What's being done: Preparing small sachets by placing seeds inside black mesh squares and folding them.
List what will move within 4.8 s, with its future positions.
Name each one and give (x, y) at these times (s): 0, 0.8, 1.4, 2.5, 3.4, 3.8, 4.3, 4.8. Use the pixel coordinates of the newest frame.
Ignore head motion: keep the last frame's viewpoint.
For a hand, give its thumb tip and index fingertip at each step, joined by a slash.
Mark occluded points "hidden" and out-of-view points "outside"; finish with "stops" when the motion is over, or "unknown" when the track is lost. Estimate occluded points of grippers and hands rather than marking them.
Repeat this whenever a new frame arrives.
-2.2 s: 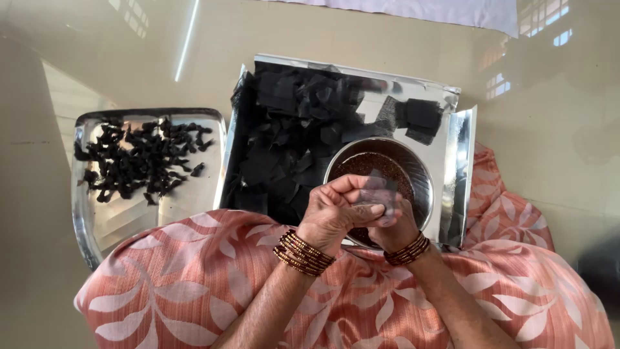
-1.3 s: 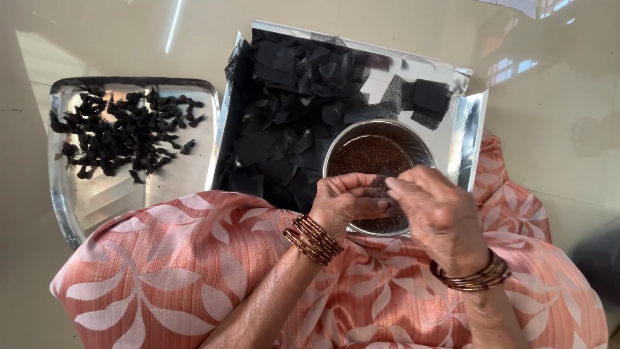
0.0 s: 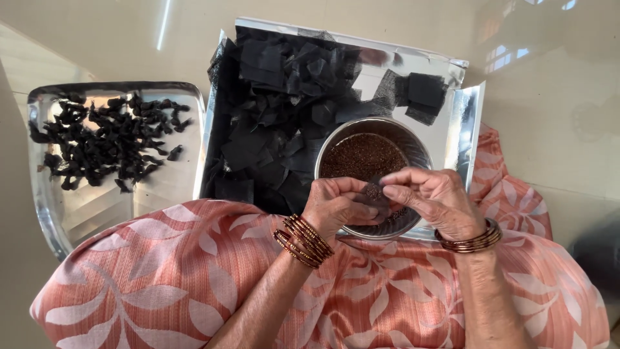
black mesh square: (375, 194) (376, 194) (377, 196) (385, 183) (386, 190) (382, 192) (375, 195) (373, 189)
left hand: (369, 208)/(376, 193) (367, 184)/(366, 185) (370, 187)/(367, 182) (373, 190)/(374, 180) (374, 187)/(370, 187) (369, 184)/(370, 182) (367, 182)/(370, 186) (364, 180)/(367, 180)
right hand: (391, 190)/(385, 184) (392, 187)/(389, 183) (393, 188)/(389, 183) (395, 194)/(399, 183) (398, 192)/(399, 166) (396, 189)/(391, 180) (389, 189)/(383, 181) (386, 187)/(382, 177)

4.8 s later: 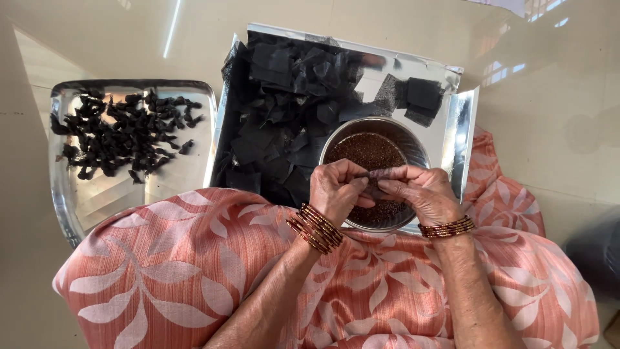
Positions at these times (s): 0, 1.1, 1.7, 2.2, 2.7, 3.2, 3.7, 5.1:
left hand: (364, 176)/(367, 176) (359, 168)/(364, 162) (355, 168)/(361, 166) (353, 174)/(358, 174) (361, 178)/(364, 180) (369, 178)/(364, 181) (366, 177)/(367, 178) (363, 182)/(369, 182)
right hand: (385, 183)/(381, 174) (392, 174)/(383, 167) (386, 177)/(379, 175) (388, 179)/(385, 179) (397, 182)/(393, 184) (395, 184)/(392, 182) (393, 179)/(387, 179) (389, 189)/(382, 184)

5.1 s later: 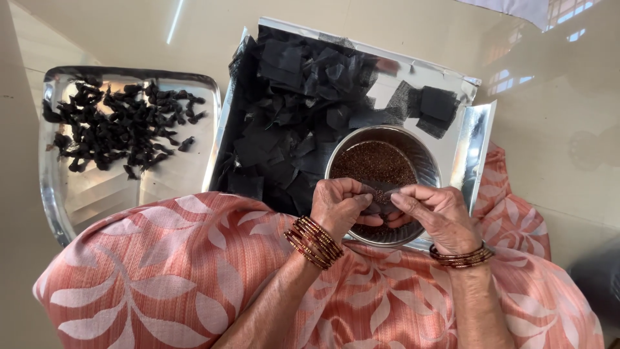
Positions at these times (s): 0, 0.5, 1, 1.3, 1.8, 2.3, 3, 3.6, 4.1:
black mesh square: (381, 199) (379, 198) (382, 200) (383, 196) (387, 204) (380, 198) (391, 185) (386, 187) (394, 198)
left hand: (368, 193)/(375, 193) (369, 192)/(374, 193) (367, 191)/(376, 186) (361, 191)/(375, 181) (378, 200)/(383, 198) (374, 192)/(374, 184) (384, 190)/(385, 181) (382, 190)/(379, 185) (386, 200)/(384, 193)
right hand: (396, 202)/(389, 196) (395, 202)/(389, 198) (403, 199)/(395, 190) (409, 203)/(397, 188) (401, 205)/(395, 195) (382, 210)/(378, 189) (399, 190)/(397, 182) (395, 191)/(389, 187) (423, 198)/(421, 195)

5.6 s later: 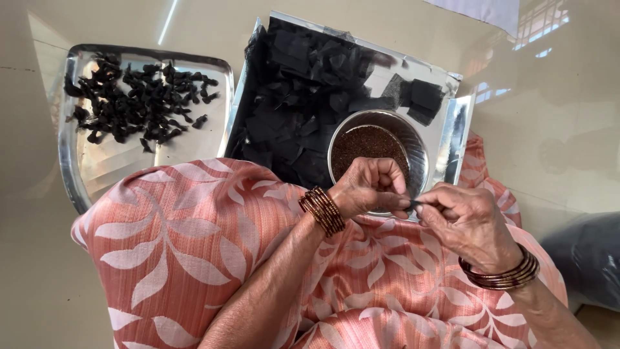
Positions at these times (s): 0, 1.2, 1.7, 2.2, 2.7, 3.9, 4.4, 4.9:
black mesh square: (412, 205) (409, 203) (407, 205) hidden hidden (417, 210) (412, 214) (426, 205)
left hand: (405, 201)/(398, 191) (398, 196)/(403, 192) (401, 197)/(404, 195) (402, 197)/(405, 193) (409, 205)/(414, 201) (405, 212)/(411, 216) (412, 209)/(405, 203) (410, 221)/(424, 213)
right hand: (422, 210)/(419, 203) (415, 200)/(419, 199) (419, 227)/(406, 205) (413, 205)/(417, 203) (422, 200)/(429, 203) (421, 205)/(422, 209) (432, 230)/(421, 200) (426, 202)/(425, 209)

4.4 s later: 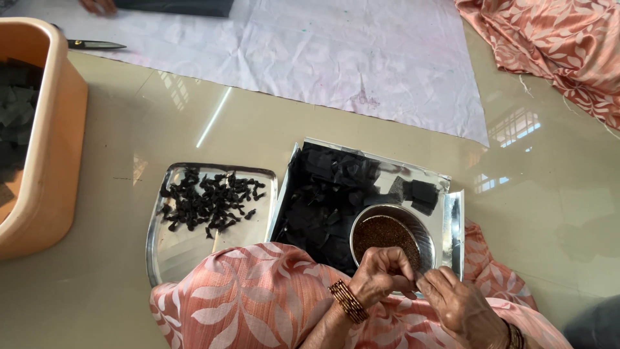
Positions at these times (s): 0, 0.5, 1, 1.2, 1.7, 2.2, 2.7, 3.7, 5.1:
left hand: (414, 282)/(407, 277) (413, 293)/(424, 285) (416, 286)/(408, 287) (412, 277)/(408, 276) (413, 273)/(418, 274) (404, 270)/(404, 269) (411, 285)/(410, 282) (397, 280)/(396, 274) (262, 161)/(250, 162)
right hand: (436, 303)/(421, 274) (430, 277)/(431, 286) (438, 291)/(424, 271) (434, 305)/(424, 269) (428, 286)/(428, 279) (412, 271)/(412, 274) (422, 300)/(415, 271) (405, 269)/(405, 270) (323, 218)/(322, 211)

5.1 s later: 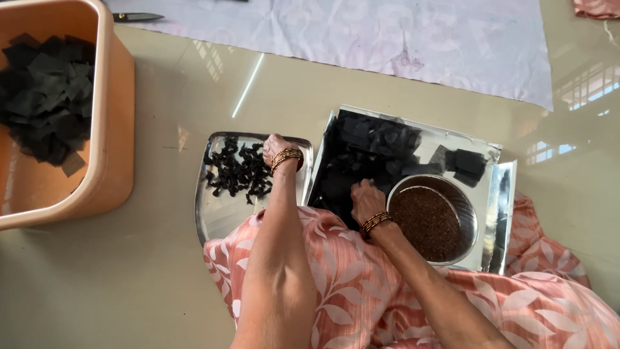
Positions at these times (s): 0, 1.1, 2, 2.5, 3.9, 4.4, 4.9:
left hand: (296, 144)/(285, 145) (402, 208)/(396, 208) (409, 218)/(399, 216) (414, 218)/(410, 213) (391, 205)/(391, 206) (393, 211)/(395, 210) (399, 215)/(402, 215)
right hand: (356, 200)/(355, 193) (440, 220)/(436, 217) (441, 217)/(434, 217) (436, 216)/(435, 217) (410, 228)/(415, 230) (421, 218)/(418, 220) (410, 212)/(416, 218)

